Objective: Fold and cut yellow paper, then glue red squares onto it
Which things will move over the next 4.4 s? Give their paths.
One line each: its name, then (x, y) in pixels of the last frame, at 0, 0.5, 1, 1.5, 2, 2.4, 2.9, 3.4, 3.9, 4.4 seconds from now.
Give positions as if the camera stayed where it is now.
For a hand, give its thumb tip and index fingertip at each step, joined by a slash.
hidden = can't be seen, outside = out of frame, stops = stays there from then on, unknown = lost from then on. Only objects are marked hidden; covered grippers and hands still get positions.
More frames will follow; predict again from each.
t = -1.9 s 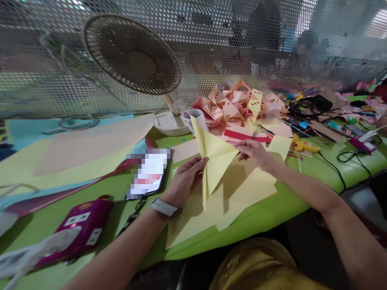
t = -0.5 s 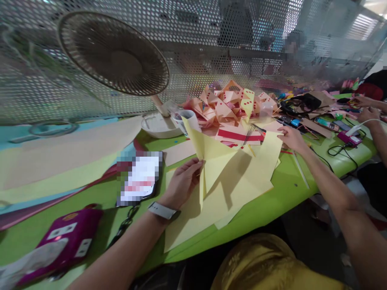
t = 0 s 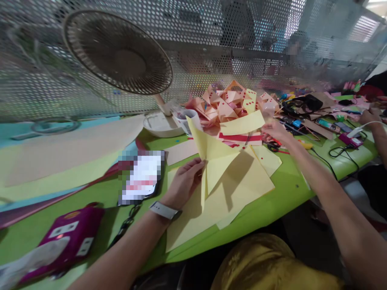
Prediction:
folded yellow paper: (212, 160) (214, 159) (214, 162) (216, 162) (221, 171) (217, 153) (198, 146) (197, 147) (199, 149) (200, 149)
black-handled scissors: (271, 144) (269, 139) (276, 138) (246, 145) (238, 152) (243, 142) (240, 153) (235, 171) stops
left hand: (209, 163)/(207, 161) (210, 163)/(208, 159) (208, 162)/(209, 158) (208, 163)/(208, 160) (214, 167)/(217, 165) (223, 174)/(227, 173) (202, 156)/(205, 165) (202, 157)/(201, 167) (204, 157)/(209, 167) (205, 157)/(208, 169)
right hand: (262, 131)/(263, 133) (273, 147)/(271, 138) (282, 144)/(281, 136) (249, 153)/(244, 145) (231, 170)/(234, 151) (230, 152)/(240, 138) (232, 165)/(236, 156) (230, 186)/(233, 180) stops

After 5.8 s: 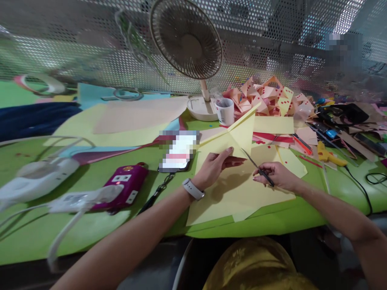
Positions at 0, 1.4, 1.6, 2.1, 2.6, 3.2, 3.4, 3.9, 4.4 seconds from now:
folded yellow paper: (233, 137) (241, 142) (243, 143) (244, 145) (244, 147) (244, 150) (239, 144) (235, 142) (238, 144)
black-handled scissors: (257, 168) (259, 167) (259, 167) (259, 165) (258, 164) (259, 166) (259, 169) (280, 156) (286, 151)
left hand: (235, 148)/(236, 157) (241, 154)/(243, 166) (242, 156)/(245, 168) (246, 158)/(249, 172) (248, 162)/(249, 176) (248, 163)/(249, 177) (243, 157)/(243, 165) (231, 151)/(230, 153) (230, 151)/(228, 154)
right hand: (251, 184)/(253, 178) (251, 182)/(254, 177) (251, 181)/(254, 176) (251, 179)/(257, 177) (251, 179)/(257, 176) (251, 178)/(259, 177) (252, 181)/(255, 174) (274, 164)/(281, 160) (288, 157)/(287, 151)

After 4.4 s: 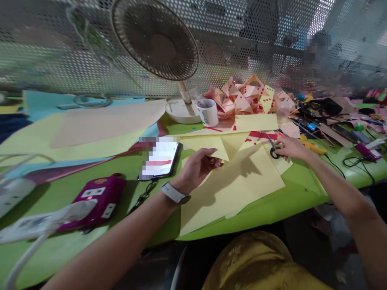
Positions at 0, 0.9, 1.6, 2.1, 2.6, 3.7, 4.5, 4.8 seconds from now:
folded yellow paper: (223, 143) (238, 158) (237, 159) (239, 161) stops
left hand: (215, 151)/(214, 154) (230, 163)/(229, 158) (231, 158)/(232, 161) (232, 174)/(237, 162) (231, 175)/(237, 161) (235, 184)/(240, 167) (235, 180)/(240, 168) (235, 180)/(240, 168)
right hand: (274, 152)/(273, 146) (251, 167)/(247, 167) (243, 163)/(250, 167) (243, 162)/(251, 165) (242, 160)/(251, 164) (243, 160)/(249, 163) (251, 151)/(246, 150) (248, 183)/(241, 167)

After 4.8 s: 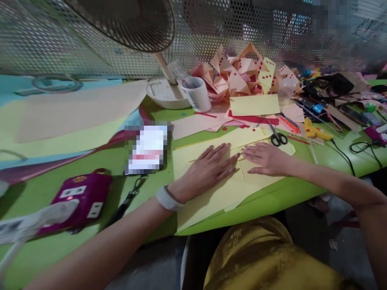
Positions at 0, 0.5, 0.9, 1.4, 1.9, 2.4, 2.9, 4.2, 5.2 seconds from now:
left hand: (234, 170)/(238, 156) (233, 171)/(239, 157) (238, 178)/(244, 161) (238, 178)/(243, 162) (238, 178)/(244, 163) (237, 177)/(242, 163) (252, 160)/(233, 170) (225, 159)/(229, 144) (228, 171)/(235, 163)
right hand: (248, 172)/(240, 156) (249, 176)/(240, 158) (249, 176)/(240, 158) (254, 150)/(257, 152) (249, 160)/(257, 161) (246, 158)/(257, 160) (244, 161)/(256, 159) (240, 164)/(241, 162) (234, 157)/(236, 155)

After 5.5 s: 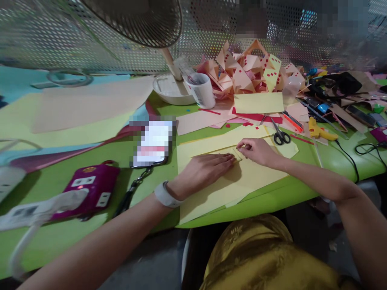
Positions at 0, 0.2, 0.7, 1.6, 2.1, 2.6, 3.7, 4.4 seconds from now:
left hand: (228, 168)/(238, 165) (227, 165)/(236, 160) (225, 161)/(236, 155) (227, 164)/(240, 155) (232, 168)/(237, 153) (233, 170)/(236, 151) (224, 162)/(238, 153) (233, 166)/(239, 156)
right hand: (238, 150)/(237, 151) (239, 149)/(238, 150) (240, 153)/(239, 152) (249, 153)/(246, 155) (250, 153)/(246, 155) unknown

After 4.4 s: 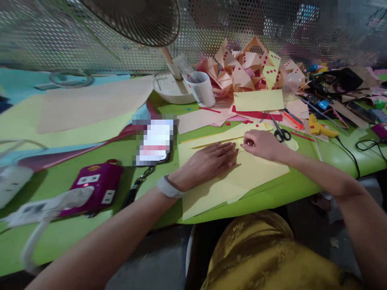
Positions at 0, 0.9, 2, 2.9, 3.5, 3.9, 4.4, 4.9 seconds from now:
folded yellow paper: (237, 143) (237, 144) (236, 144) (233, 137) (235, 139) (236, 142) (232, 145) (239, 152)
left hand: (234, 164)/(240, 154) (230, 167)/(238, 157) (242, 156)/(227, 168) (225, 141)/(220, 137) (229, 148)/(223, 145) (230, 152)/(225, 152) (223, 151)/(223, 146) (233, 159)/(234, 152)
right hand: (243, 145)/(246, 148) (242, 154)/(246, 156) (241, 152)/(247, 156) (243, 134)/(248, 138) (245, 142)/(246, 140) (246, 141)/(248, 141) (246, 143)/(253, 146) (239, 148)/(248, 150)

